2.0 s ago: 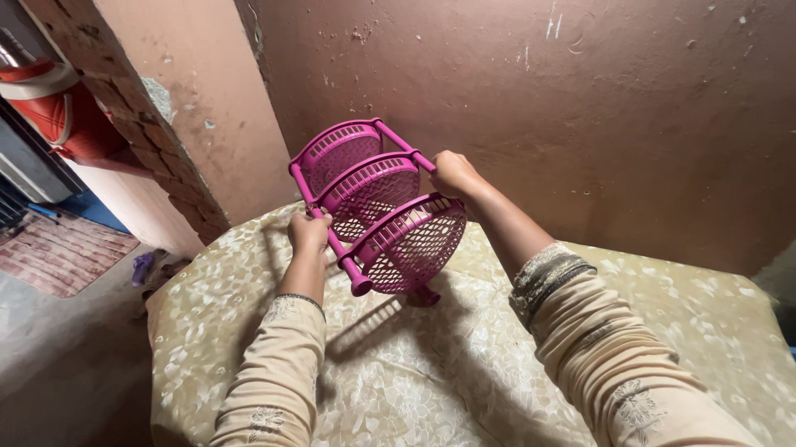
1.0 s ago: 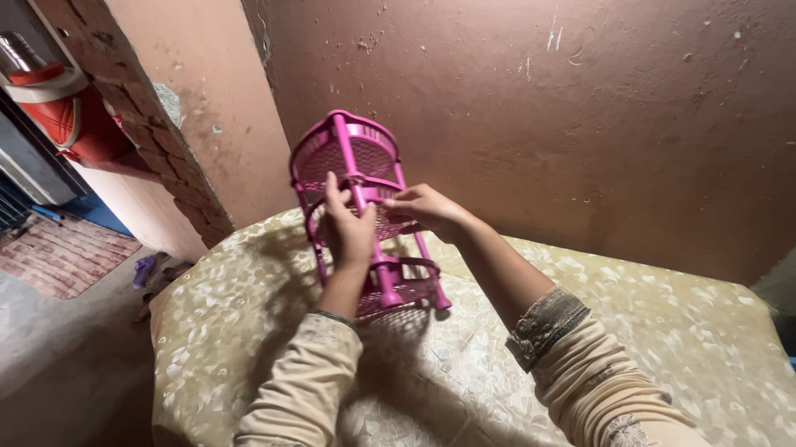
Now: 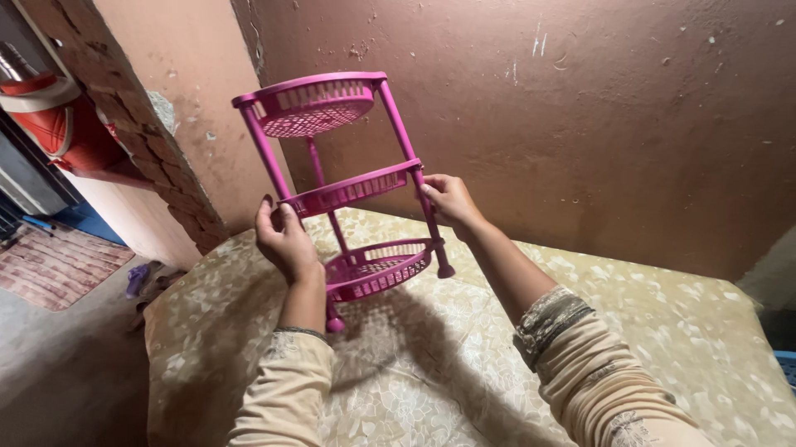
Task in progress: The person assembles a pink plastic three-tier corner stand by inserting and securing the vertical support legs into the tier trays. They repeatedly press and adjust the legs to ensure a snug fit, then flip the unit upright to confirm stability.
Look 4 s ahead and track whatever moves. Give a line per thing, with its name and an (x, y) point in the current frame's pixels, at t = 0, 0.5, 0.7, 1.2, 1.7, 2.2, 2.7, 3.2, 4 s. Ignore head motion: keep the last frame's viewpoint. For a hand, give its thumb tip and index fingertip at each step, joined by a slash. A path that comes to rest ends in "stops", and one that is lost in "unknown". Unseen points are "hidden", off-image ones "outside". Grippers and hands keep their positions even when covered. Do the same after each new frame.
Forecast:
pink plastic three-tier corner stand: (348, 196) (319, 227) (310, 217) (296, 219) (315, 198) (366, 206) (404, 215) (413, 207) (412, 230)
left hand: (284, 205)/(271, 197) (371, 226)/(358, 210) (359, 251)/(355, 239) (266, 256)/(253, 250) (263, 242)/(267, 247) (316, 234)/(316, 234) (348, 241)/(341, 230) (416, 206)/(361, 176) (367, 161)/(362, 163)
right hand: (420, 184)/(417, 181) (352, 213)/(370, 182) (358, 219)/(361, 201) (325, 204)/(324, 194) (387, 231)/(383, 203) (446, 270)/(443, 249) (468, 263)/(469, 254) (475, 162)/(476, 140) (471, 187)/(461, 155)

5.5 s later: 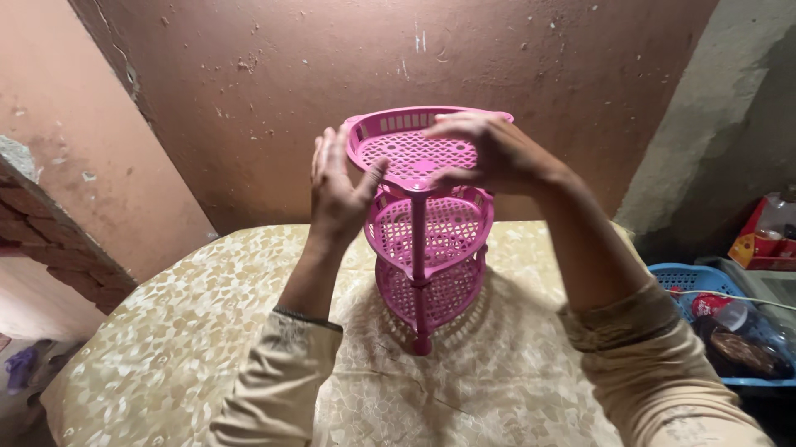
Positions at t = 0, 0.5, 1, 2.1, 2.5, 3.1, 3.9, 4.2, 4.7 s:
pink plastic three-tier corner stand: (425, 227) (443, 232) (414, 243) (402, 247) (388, 238) (381, 199) (377, 190) (393, 217) (404, 240)
left hand: (382, 156)/(343, 127) (415, 179)/(414, 179) (359, 207)/(352, 196) (401, 206)/(371, 194) (333, 210)/(334, 191) (348, 88)/(325, 52) (338, 135)/(329, 133) (349, 152)/(343, 150) (369, 188)/(361, 182)
right hand: (432, 188)/(423, 136) (445, 196)/(463, 179) (439, 209)/(439, 183) (405, 226)/(393, 198) (444, 168)/(430, 142) (390, 59)/(406, 56) (385, 117)/(398, 123) (400, 138)/(414, 140) (422, 183)/(433, 174)

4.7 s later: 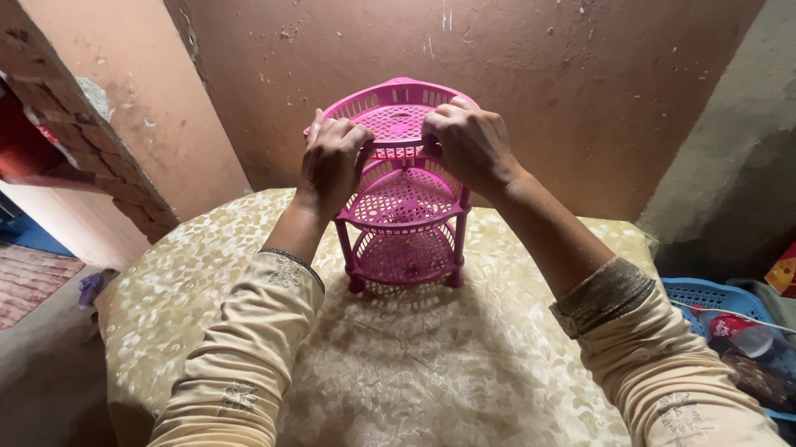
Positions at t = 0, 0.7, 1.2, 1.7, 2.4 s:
left hand: (375, 142)/(369, 137) (377, 188)/(358, 137) (386, 256)/(382, 221) (374, 260)/(353, 213) (411, 243)/(365, 198)
right hand: (422, 143)/(433, 136) (415, 183)/(429, 128) (464, 215)/(494, 178) (454, 233)/(464, 215) (413, 257)/(406, 230)

